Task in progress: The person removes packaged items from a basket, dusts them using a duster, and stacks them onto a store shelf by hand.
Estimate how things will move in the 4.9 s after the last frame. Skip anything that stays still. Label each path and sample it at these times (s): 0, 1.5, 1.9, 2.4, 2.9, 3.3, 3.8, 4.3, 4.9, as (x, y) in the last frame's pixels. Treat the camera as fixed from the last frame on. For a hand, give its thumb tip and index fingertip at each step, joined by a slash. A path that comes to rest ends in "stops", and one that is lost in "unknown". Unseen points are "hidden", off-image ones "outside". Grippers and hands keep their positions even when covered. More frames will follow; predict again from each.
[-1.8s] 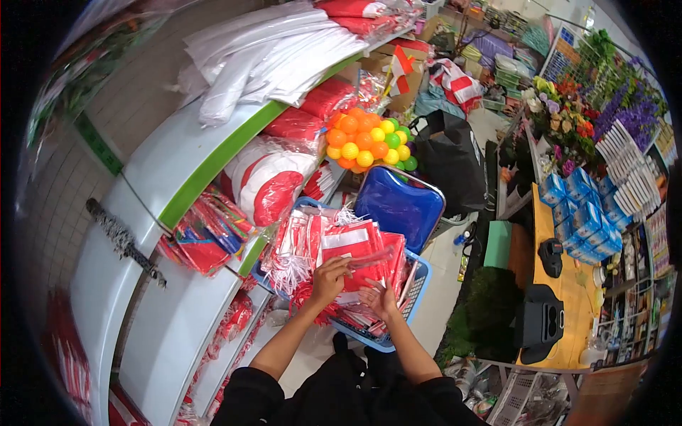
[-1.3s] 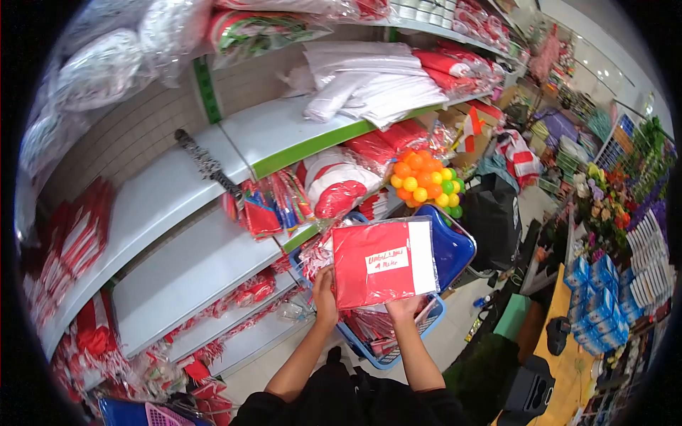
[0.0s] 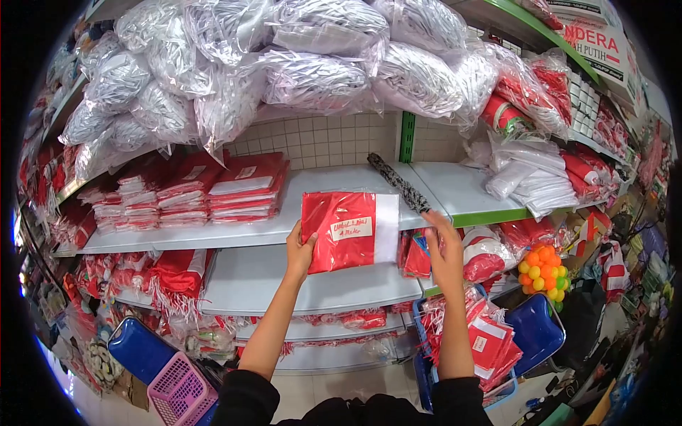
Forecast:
black-and-white fluffy duster: (402, 186) (381, 237) (393, 240) (329, 269) (408, 249) (430, 238) (427, 204) (442, 202) (401, 220)
packaged red-and-white flag: (350, 230) (347, 228) (349, 229) (356, 225) (354, 227) (357, 227) (382, 249) (412, 260) (355, 215)
left hand: (317, 234)/(312, 218) (315, 234)/(310, 216) (313, 233)/(311, 216) (314, 233)/(315, 219) (315, 235)/(314, 218) (322, 228)/(313, 211) (334, 228)/(332, 206) (372, 251)/(385, 244) (330, 220)/(335, 212)
right hand: (428, 234)/(429, 216) (374, 294)/(375, 291) (376, 296)/(378, 298) (380, 320)/(384, 312) (402, 312)/(418, 297) (413, 302)/(422, 289) (413, 282)/(416, 268) (413, 264)/(421, 246) (387, 274)/(381, 283)

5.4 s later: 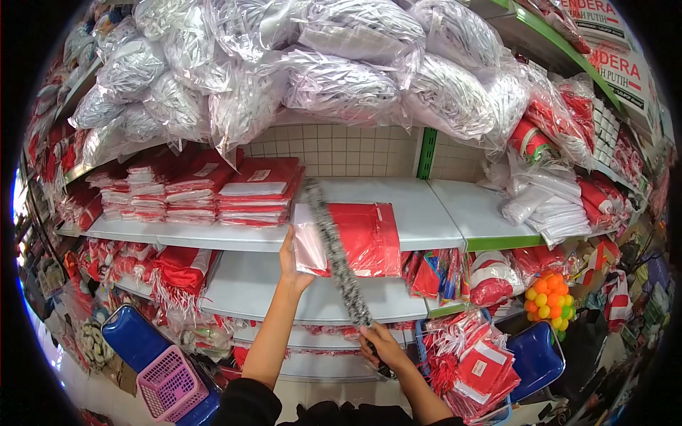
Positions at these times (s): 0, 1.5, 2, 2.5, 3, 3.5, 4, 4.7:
black-and-white fluffy duster: (343, 275) (389, 271) (428, 214) (389, 206) (394, 216) stops
packaged red-and-white flag: (348, 240) (349, 242) (345, 245) (312, 235) (351, 228) (345, 183) (276, 184) (278, 175)
left hand: (293, 227)/(314, 222) (300, 236)/(316, 231) (308, 238)/(314, 234) (272, 220)/(287, 216) (208, 208)/(234, 202) (238, 216)/(238, 201) (237, 221)/(238, 205) (226, 220)/(218, 196)
right hand: (364, 324)/(370, 345) (387, 325)/(383, 330) (426, 269)/(428, 256) (381, 230)/(398, 211) (340, 249)/(352, 228) (287, 200)/(280, 184) (240, 214)/(237, 195) (232, 213)/(235, 190)

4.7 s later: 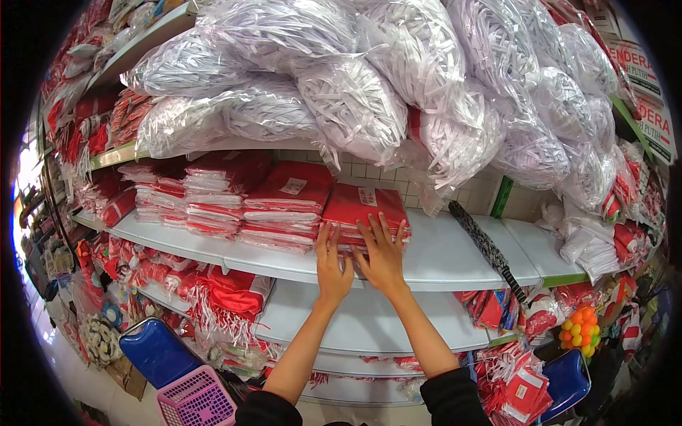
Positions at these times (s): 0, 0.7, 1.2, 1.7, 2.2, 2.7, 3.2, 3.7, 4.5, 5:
packaged red-and-white flag: (526, 389) (526, 389) (526, 389) (526, 389) (526, 389) (530, 390) (551, 393) (552, 376) (467, 308) (435, 289)
left hand: (346, 255)/(341, 227) (369, 398)/(379, 385) outside (521, 404)/(521, 403) (503, 407)/(512, 404) (508, 407)/(510, 402) (543, 390)/(550, 391) (533, 376)/(536, 377) (445, 311)/(440, 297) (410, 288)/(408, 277)
right hand: (355, 248)/(362, 222) (416, 410)/(419, 401) outside outside (510, 425)/(521, 417) (510, 425)/(522, 417) (539, 413)/(528, 416) (565, 388)/(562, 382) (539, 340)/(549, 321) (505, 282)/(514, 272)

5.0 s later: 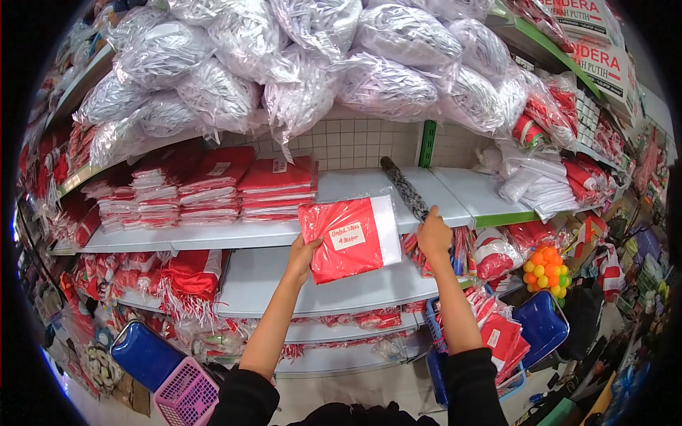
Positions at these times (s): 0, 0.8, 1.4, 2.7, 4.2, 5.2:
black-and-white fluffy duster: (411, 197) (346, 272) (361, 268) (423, 229) (366, 256) (363, 271)
packaged red-and-white flag: (351, 237) (353, 238) (362, 241) (395, 280) (366, 239) (365, 241)
left hand: (320, 238)/(320, 228) (308, 231)/(319, 227) (319, 233)/(332, 231) (362, 244)/(373, 243) (323, 221)/(338, 227) (313, 232)/(340, 226)
right hand: (424, 223)/(433, 213) (388, 325)/(398, 314) (384, 334)/(392, 323) (425, 293)/(419, 290) (403, 310)/(410, 307) (403, 329)/(410, 322)

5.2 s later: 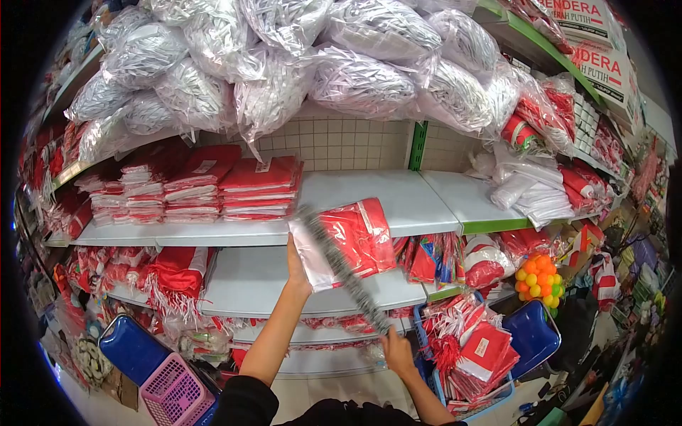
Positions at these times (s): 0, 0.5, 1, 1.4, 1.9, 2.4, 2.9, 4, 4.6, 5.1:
black-and-white fluffy duster: (345, 275) (385, 253) (394, 211) (383, 197) (388, 203) stops
packaged red-and-white flag: (343, 244) (336, 247) (335, 253) (334, 254) (327, 258) (328, 187) (271, 180) (272, 169) stops
left hand: (288, 233)/(318, 228) (286, 232)/(315, 228) (281, 233)/(311, 230) (287, 226)/(315, 223) (265, 239)/(290, 234) (251, 216)/(245, 196) (256, 221)/(243, 201) (253, 226)/(241, 193) (299, 318)/(287, 293) (295, 412)/(287, 405)
right hand: (381, 336)/(389, 330) (381, 316)/(390, 312) (403, 262)/(413, 256) (407, 218)/(409, 202) (375, 275)/(375, 250) (353, 213)/(332, 184) (265, 199)/(253, 184) (249, 198)/(245, 180) (309, 315)/(310, 299) outside

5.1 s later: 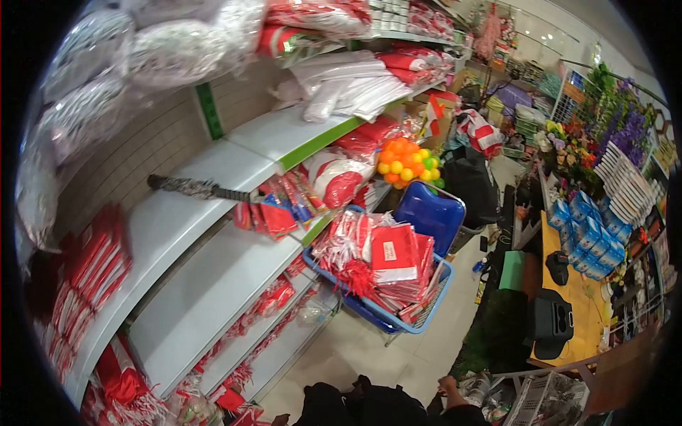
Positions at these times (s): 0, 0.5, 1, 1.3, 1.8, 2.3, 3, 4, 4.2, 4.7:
black-and-white fluffy duster: (202, 190) (202, 190) (202, 190) (202, 190) (202, 190) (202, 190) (202, 190) (213, 176) (233, 178) (205, 274)
packaged red-and-white flag: (393, 252) (393, 252) (393, 252) (395, 249) (400, 221) (408, 247) (256, 256) (174, 252) stops
left hand: (295, 415)/(286, 414) (338, 337)/(337, 339) (392, 278)/(398, 259) (379, 277)/(388, 269) (385, 232)/(392, 228) (375, 249)/(363, 232) (205, 295)/(200, 286) (147, 300)/(141, 288) (152, 301)/(143, 289) (155, 301)/(145, 293)
right hand: (436, 386)/(439, 387) (429, 349)/(433, 341) (410, 280)/(419, 270) (411, 277)/(421, 271) (424, 259)/(419, 265) (439, 243)/(421, 234) (356, 203)/(313, 210) (253, 194)/(252, 179) (246, 250)/(252, 243) (267, 308)/(265, 296)

